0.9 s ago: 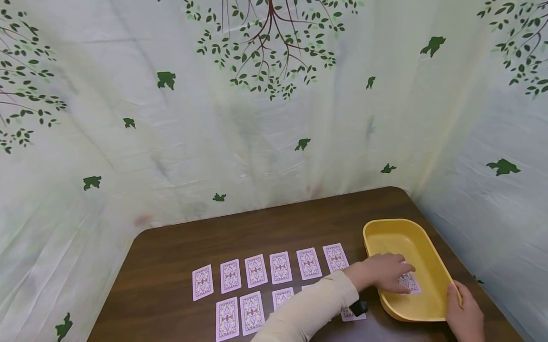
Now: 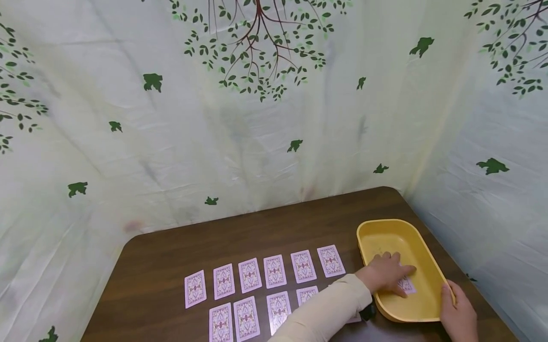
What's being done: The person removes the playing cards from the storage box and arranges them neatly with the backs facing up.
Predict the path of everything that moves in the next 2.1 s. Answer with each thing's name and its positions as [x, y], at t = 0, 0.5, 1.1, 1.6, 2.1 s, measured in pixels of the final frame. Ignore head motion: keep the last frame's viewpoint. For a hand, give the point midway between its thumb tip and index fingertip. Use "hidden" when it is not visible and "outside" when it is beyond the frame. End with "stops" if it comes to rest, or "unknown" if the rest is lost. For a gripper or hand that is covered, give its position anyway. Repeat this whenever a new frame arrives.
playing card with pink patterned back: [405, 283] [405, 281] [406, 283] [407, 283] [408, 266]

